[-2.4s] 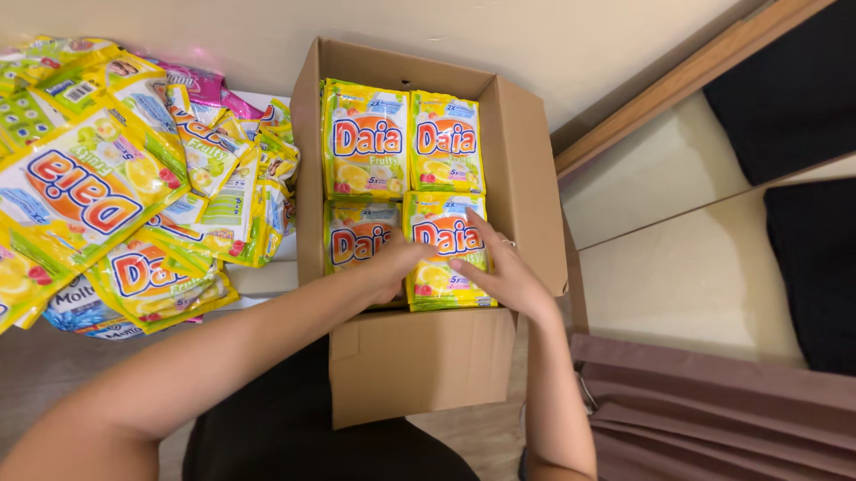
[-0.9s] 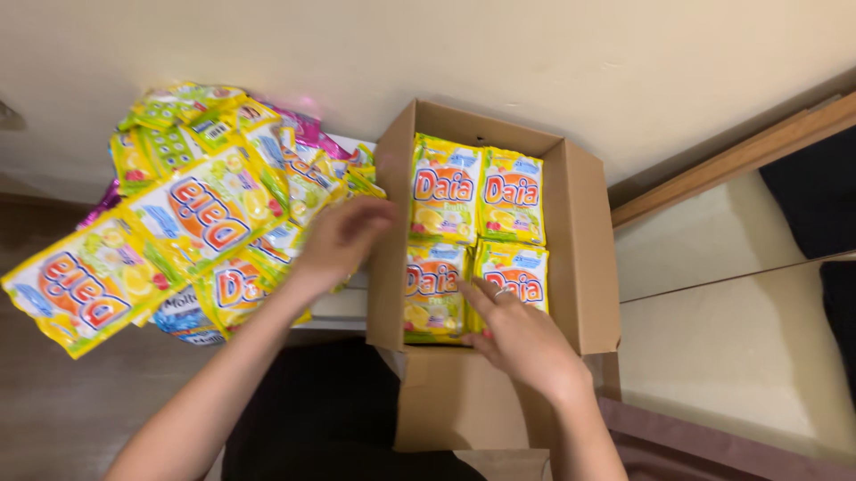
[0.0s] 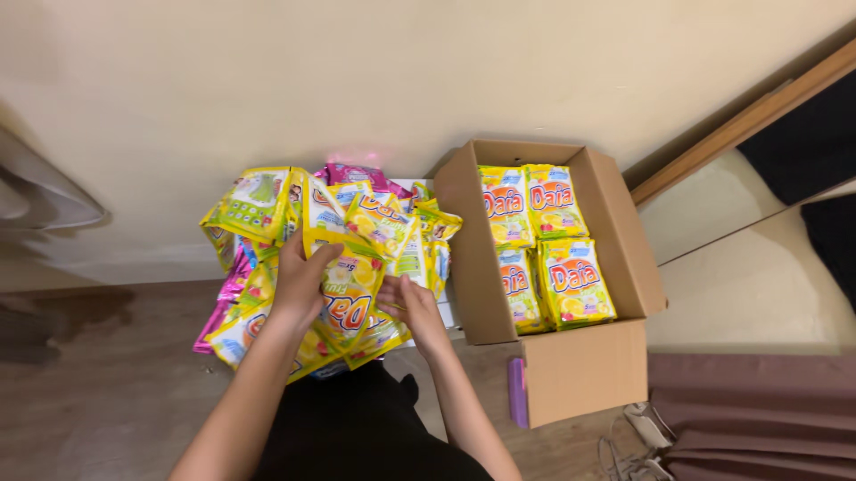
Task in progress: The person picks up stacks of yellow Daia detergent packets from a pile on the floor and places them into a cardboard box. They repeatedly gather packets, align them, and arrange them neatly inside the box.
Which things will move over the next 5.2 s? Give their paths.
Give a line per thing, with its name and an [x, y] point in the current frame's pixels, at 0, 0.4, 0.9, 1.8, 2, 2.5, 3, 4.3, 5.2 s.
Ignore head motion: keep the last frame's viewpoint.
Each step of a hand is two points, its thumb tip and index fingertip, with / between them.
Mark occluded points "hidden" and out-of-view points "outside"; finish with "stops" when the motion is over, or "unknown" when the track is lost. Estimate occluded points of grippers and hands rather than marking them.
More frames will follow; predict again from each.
strip of yellow Daia detergent packets: [340, 289] [322, 296] [271, 345] [395, 192] [389, 201] [395, 273] [364, 283] [288, 231] [332, 222]
left hand: [340, 247]/[338, 228] [325, 305]/[316, 264] [174, 250]/[258, 267] unknown
right hand: [403, 275]/[381, 277] [360, 251]/[333, 248] [316, 372]/[310, 362] [455, 236]/[439, 224] [435, 222]/[442, 185] [424, 267]/[411, 259] [382, 335]/[380, 304] [402, 305]/[398, 285] [414, 315]/[435, 308]

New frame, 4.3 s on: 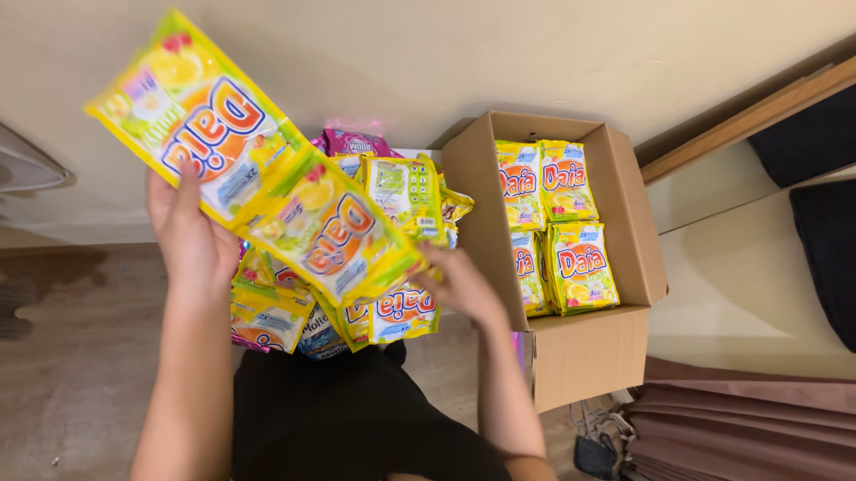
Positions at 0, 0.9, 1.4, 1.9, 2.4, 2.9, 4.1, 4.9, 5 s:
strip of yellow Daia detergent packets: [288, 200] [333, 188] [354, 160] [416, 172] [340, 182] [393, 222] [455, 264] [437, 254] [426, 244]
left hand: [196, 161]/[190, 135] [247, 197]/[226, 169] [252, 215]/[228, 170] [350, 261]/[301, 206] [319, 199]/[320, 181] [330, 250]/[327, 229] [433, 246]/[421, 222] [355, 225]/[349, 216] [367, 240]/[379, 228]
right hand: [408, 276]/[404, 255] [417, 284]/[437, 275] [520, 214]/[517, 196] [404, 86]/[393, 68] [383, 235]/[400, 205] [414, 241]/[410, 221] [505, 280]/[494, 256] [475, 269]/[472, 238] [459, 256]/[454, 231]

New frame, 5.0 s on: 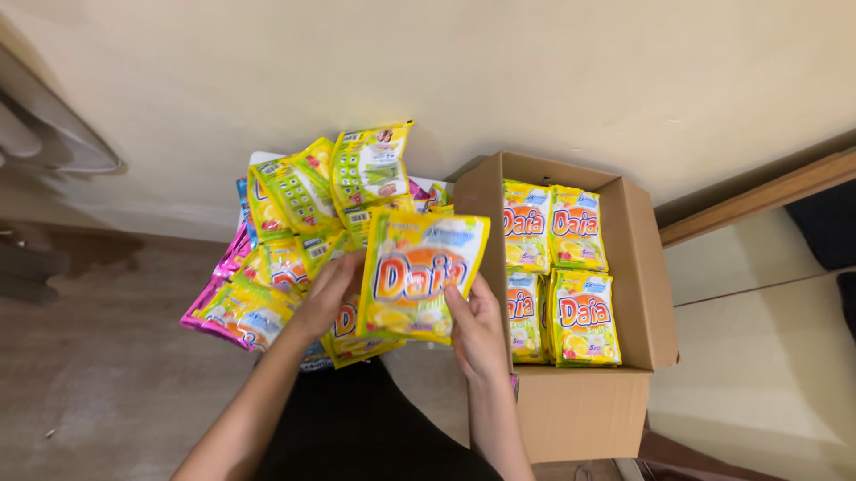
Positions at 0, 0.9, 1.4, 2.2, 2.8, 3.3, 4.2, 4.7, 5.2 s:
strip of yellow Daia detergent packets: [417, 274] [392, 275] [395, 279] [388, 275] [440, 231] [446, 233] [380, 301] [383, 302] [378, 313]
left hand: [360, 262]/[376, 253] [368, 272]/[378, 269] [373, 291]/[374, 290] [351, 284]/[365, 258] [358, 313]/[362, 295] [326, 295]/[325, 296] [361, 265]/[368, 241] [370, 279]/[373, 250] [364, 286]/[367, 257]
right hand: [446, 290]/[445, 266] [403, 302]/[403, 289] [405, 305]/[405, 291] [402, 313]/[395, 290] [468, 255]/[464, 227] [493, 245]/[472, 221] [403, 330]/[406, 307] [405, 309]/[409, 283] [399, 312]/[394, 301]

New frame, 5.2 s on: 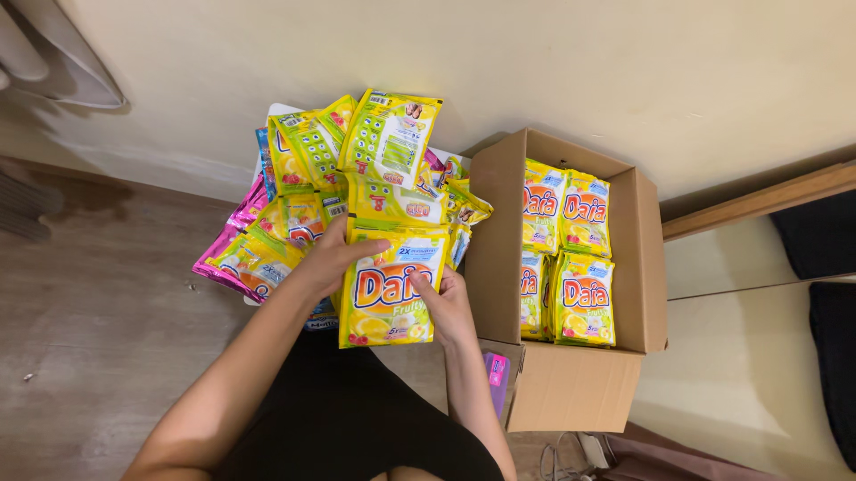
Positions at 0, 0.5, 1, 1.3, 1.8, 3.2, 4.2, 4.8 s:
strip of yellow Daia detergent packets: [393, 274] [409, 287] [487, 300] [482, 225] [439, 210] [411, 221] [434, 234] [449, 240]
left hand: [384, 244]/[386, 217] [365, 228]/[376, 222] [392, 246]/[391, 232] [388, 242]/[381, 252] [371, 256]/[376, 263] [381, 261]/[382, 228] [392, 275]/[400, 241] [364, 232]/[401, 250]
right hand: [414, 274]/[407, 264] [427, 287]/[425, 263] [545, 320]/[532, 280] [563, 239]/[537, 204] [502, 192]/[462, 174] [440, 225]/[450, 205] [451, 253]/[445, 230] [494, 264]/[474, 237]

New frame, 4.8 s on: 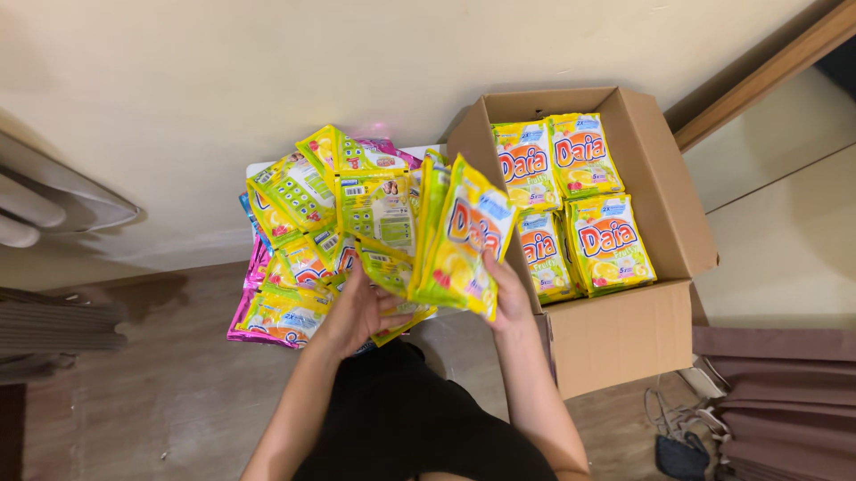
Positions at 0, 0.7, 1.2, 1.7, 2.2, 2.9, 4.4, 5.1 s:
strip of yellow Daia detergent packets: [441, 240] [426, 272] [406, 276] [403, 284] [459, 238] [414, 171] [398, 211] [400, 216]
left hand: [356, 260]/[402, 263] [362, 241]/[392, 231] [385, 267]/[386, 244] [376, 272]/[380, 244] [367, 212]/[342, 160] [371, 227]/[383, 207] [360, 237]/[358, 192] [363, 240]/[365, 195]
right hand: [490, 251]/[467, 229] [485, 259]/[446, 248] [422, 265]/[428, 249] [415, 299]/[414, 271] [524, 239]/[494, 195] [475, 121]/[457, 116] [446, 184]/[431, 174] [429, 203]/[429, 193]

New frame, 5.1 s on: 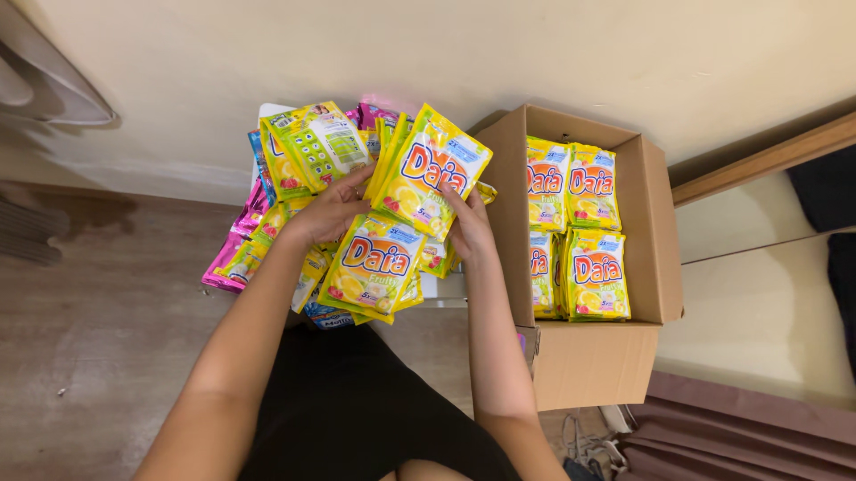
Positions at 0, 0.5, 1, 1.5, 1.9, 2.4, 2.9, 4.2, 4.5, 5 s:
strip of yellow Daia detergent packets: [415, 194] [418, 207] [412, 213] [418, 198] [413, 210] [432, 208] [450, 205] [407, 235] stops
left hand: [373, 208]/[384, 164] [382, 208]/[394, 171] [382, 191]/[396, 172] [356, 272]/[364, 241] [339, 291]/[350, 259] [348, 280]/[355, 258] [356, 225]/[357, 219] [382, 232]/[399, 211] [386, 233]/[387, 202] [383, 230]/[387, 201]
right hand: [448, 187]/[446, 177] [456, 187]/[436, 183] [453, 187]/[436, 178] [470, 177]/[455, 170] [478, 176]/[459, 161] [491, 179]/[466, 161] [510, 196]/[481, 171] [458, 218]/[440, 209] [453, 225]/[437, 217] [455, 228]/[435, 224]

